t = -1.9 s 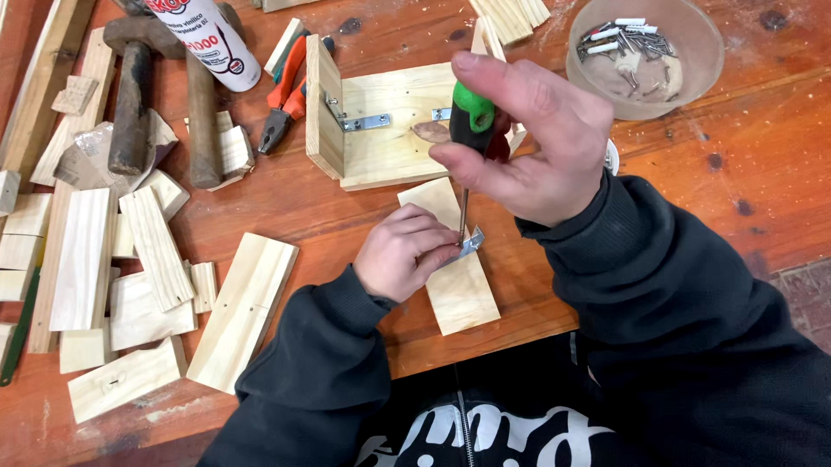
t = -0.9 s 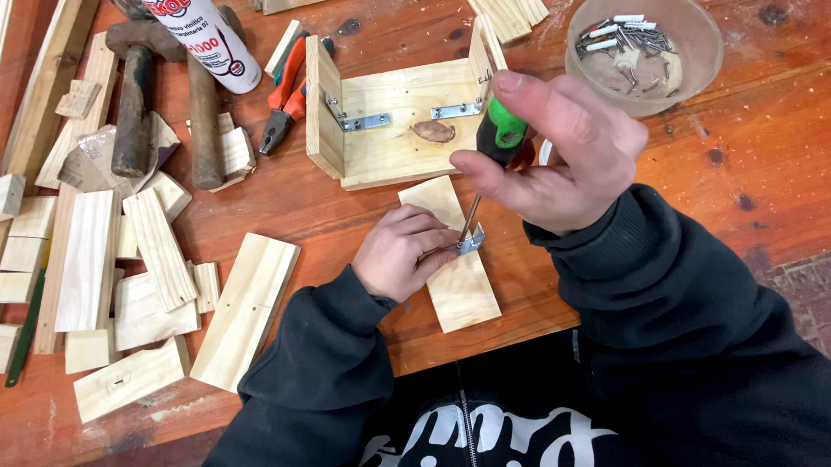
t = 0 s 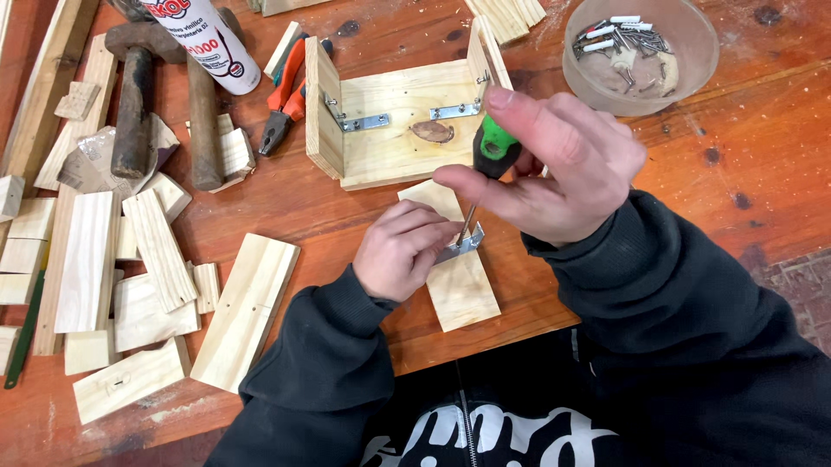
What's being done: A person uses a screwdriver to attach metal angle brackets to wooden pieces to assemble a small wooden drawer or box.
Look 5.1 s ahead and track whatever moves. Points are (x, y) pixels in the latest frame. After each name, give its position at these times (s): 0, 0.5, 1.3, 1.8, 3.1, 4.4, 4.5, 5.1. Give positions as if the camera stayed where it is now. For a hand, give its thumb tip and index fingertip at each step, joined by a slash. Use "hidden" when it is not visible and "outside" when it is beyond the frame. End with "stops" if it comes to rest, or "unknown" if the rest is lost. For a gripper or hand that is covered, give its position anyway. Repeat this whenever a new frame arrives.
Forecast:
green and black screwdriver: (488, 165) (470, 169) (503, 178) (528, 181) (557, 270) (631, 243) (651, 238) (592, 257)
small pine board: (449, 256) (448, 256) (449, 255) (448, 251) (446, 252) (431, 250) (432, 248) (427, 242)
metal angle bracket: (465, 244) (468, 242) (476, 237) (472, 241) (462, 247) (461, 247) (465, 243) (457, 265)
left hand: (432, 233)/(464, 226) (465, 232)/(465, 224) (469, 235)/(472, 227) (464, 247)/(457, 215) (426, 226)/(410, 181) (442, 220)/(391, 162) (459, 248)/(397, 182) (431, 247)/(411, 186)
right hand: (436, 168)/(497, 98) (480, 142)/(465, 82) (466, 192)/(533, 122) (486, 179)/(517, 127) (475, 326)/(473, 300) (603, 287)/(636, 245) (637, 268)/(700, 228) (594, 279)/(612, 236)

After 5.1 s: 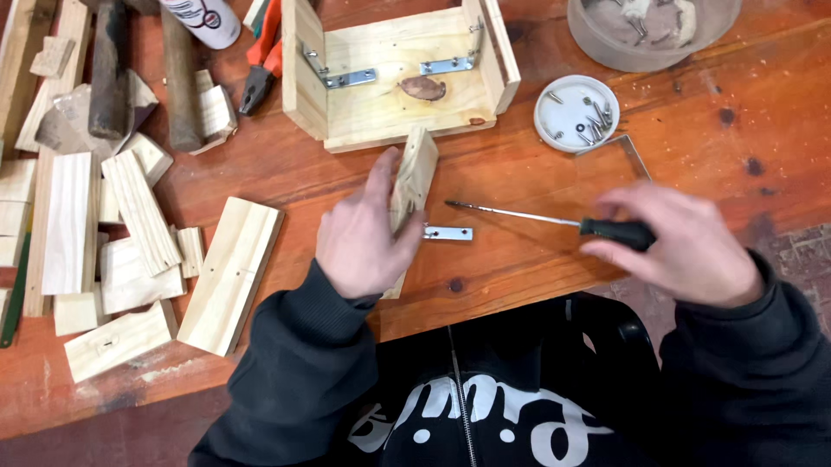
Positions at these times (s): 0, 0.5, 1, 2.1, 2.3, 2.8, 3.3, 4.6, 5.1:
green and black screwdriver: (584, 227) (552, 242) (537, 248) (533, 245) (536, 245) (538, 249) (537, 251) (521, 260) (518, 257)
small pine board: (410, 210) (384, 200) (378, 204) (380, 202) stops
metal angle bracket: (441, 233) (415, 224) (409, 224) stops
left hand: (415, 215)/(394, 149) (383, 205)/(369, 173) (379, 215)/(380, 165) (381, 210)/(385, 166) (380, 213)/(382, 166) (385, 213)/(389, 170) (383, 216)/(390, 169) (393, 215)/(388, 171) (386, 214)/(383, 170)
right hand: (585, 250)/(606, 205) (560, 254)/(540, 229) (545, 263)/(530, 241) (545, 256)/(528, 239) (546, 254)/(531, 237) (538, 270)/(526, 240) (546, 245)/(531, 231) (531, 265)/(512, 258) (527, 262)/(497, 248)

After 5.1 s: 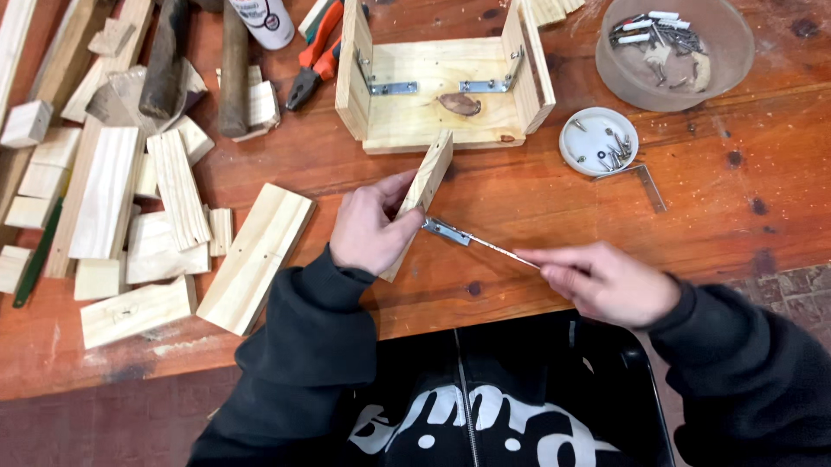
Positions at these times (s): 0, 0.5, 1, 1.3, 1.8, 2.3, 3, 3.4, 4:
green and black screwdriver: (540, 269) (539, 260) (542, 267) (531, 252) (529, 258) (522, 259) (539, 277) (522, 260) (525, 259)
right hand: (549, 274)/(520, 259) (544, 273)/(540, 260) (539, 273)/(526, 259) (547, 270)/(534, 254) (543, 274)/(528, 255) (533, 283)/(518, 260) (528, 294)/(513, 259) (532, 276)/(520, 258) (537, 277)/(516, 264)

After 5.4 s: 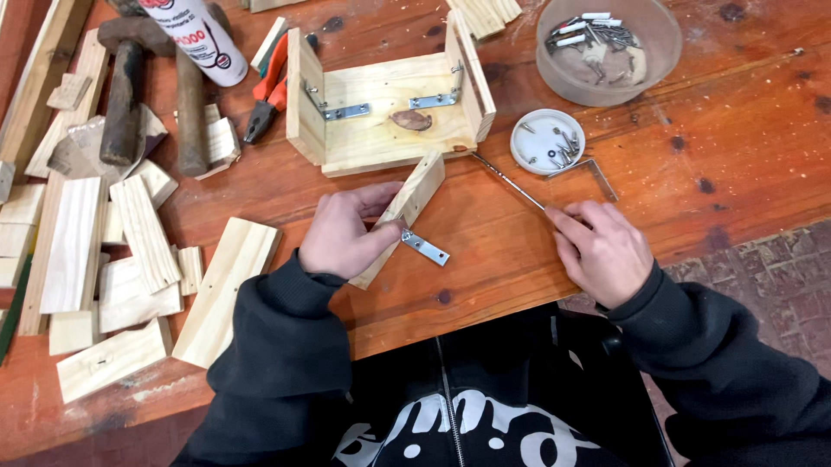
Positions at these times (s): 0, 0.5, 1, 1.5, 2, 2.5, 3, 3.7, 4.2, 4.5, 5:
green and black screwdriver: (548, 211) (532, 190) (547, 192) stops
small pine board: (400, 218) (410, 200) (390, 211) (390, 211) (390, 211) (403, 204) (404, 197) (405, 199) (405, 198) (406, 198) (400, 193)
metal angle bracket: (421, 245) (420, 238) (412, 230) (412, 230) (418, 235) (424, 241) (422, 243) (425, 243) (425, 243) (419, 238) (408, 229)
small metal screw: hidden hidden hidden hidden (550, 186) (412, 221) (405, 212) (402, 214) stops
left hand: (401, 223)/(404, 183) (402, 225)/(406, 180) (560, 238)/(548, 188) (576, 221)/(536, 156) (518, 202)/(505, 149) (413, 238)/(381, 166) (399, 226)/(388, 201) (398, 226)/(388, 198) (396, 224)/(388, 193) stops
right hand: (559, 229)/(551, 215) (535, 206)/(532, 193) (560, 162)/(560, 143) (535, 138)/(535, 131) (551, 187)/(545, 186) (432, 219)/(427, 223) (413, 216)/(412, 218) (406, 218)/(403, 217) (403, 217)/(404, 215) (400, 214)/(404, 221) (409, 212)/(401, 208)

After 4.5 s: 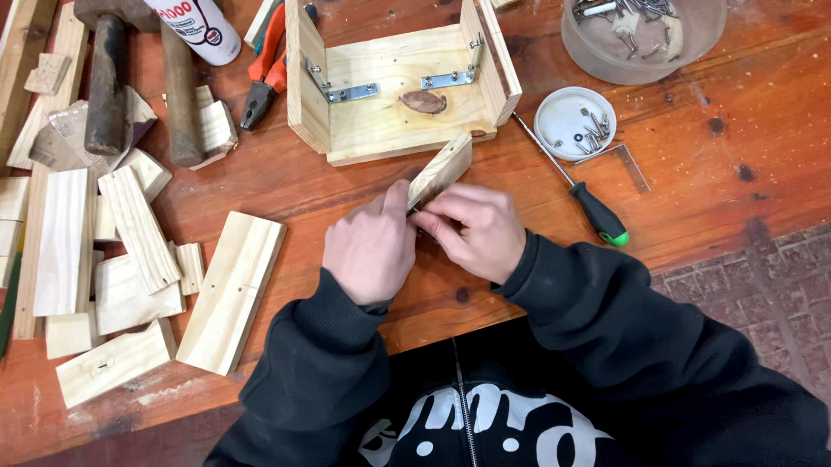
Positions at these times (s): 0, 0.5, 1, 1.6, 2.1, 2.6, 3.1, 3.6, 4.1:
green and black screwdriver: (574, 184) (574, 184) (574, 184) (574, 184) (574, 184) (580, 191) (626, 197) (547, 255) (522, 268)
small pine board: (419, 191) (413, 186) (411, 186) (411, 184) (431, 188) (468, 185) (470, 184) (397, 194) (392, 192)
metal angle bracket: (433, 233) (421, 224) hidden hidden (444, 223) (475, 218) (480, 221) (418, 228) (415, 229)
small metal screw: (416, 209) (413, 207) (411, 205) (424, 206) (433, 207) (469, 193) (473, 198) (400, 209) (394, 211)
left hand: (409, 222)/(400, 188) (406, 216)/(394, 185) (405, 216)/(392, 184) (405, 214)/(390, 183) (426, 214)/(415, 184) (471, 207)/(458, 185) (468, 213)/(457, 179) (394, 223)/(382, 195) (382, 220)/(371, 208)
right hand: (416, 212)/(420, 220) (425, 210)/(417, 206) (420, 211)/(421, 199) (415, 205)/(419, 205) (469, 233)/(478, 232) (573, 215)/(587, 192) (632, 213)/(621, 184) (553, 267)/(545, 256) (530, 281)/(525, 268)

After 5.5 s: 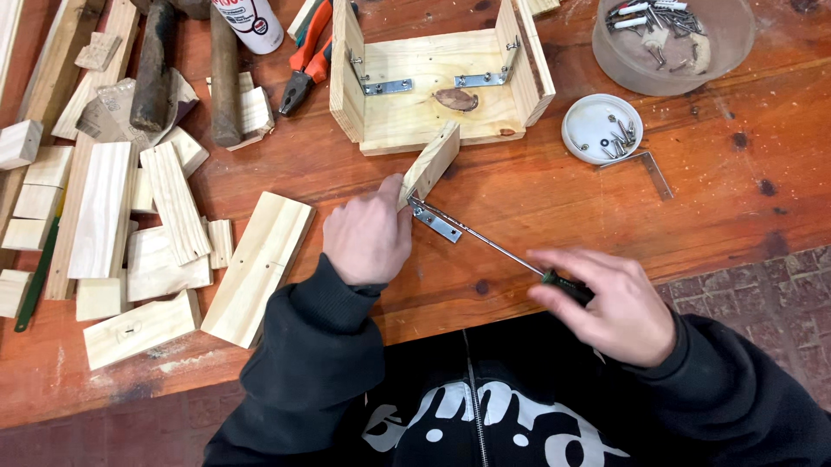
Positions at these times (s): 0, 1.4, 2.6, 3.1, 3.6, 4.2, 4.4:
green and black screwdriver: (545, 275) (532, 266) (543, 268) (509, 257) (520, 269) (509, 262) (518, 272)
right hand: (546, 274)/(530, 263) (536, 279)/(530, 263) (546, 258)/(515, 253) (524, 296)/(500, 251) (521, 284)/(492, 253) (524, 277)/(492, 250) (526, 278)/(488, 253)

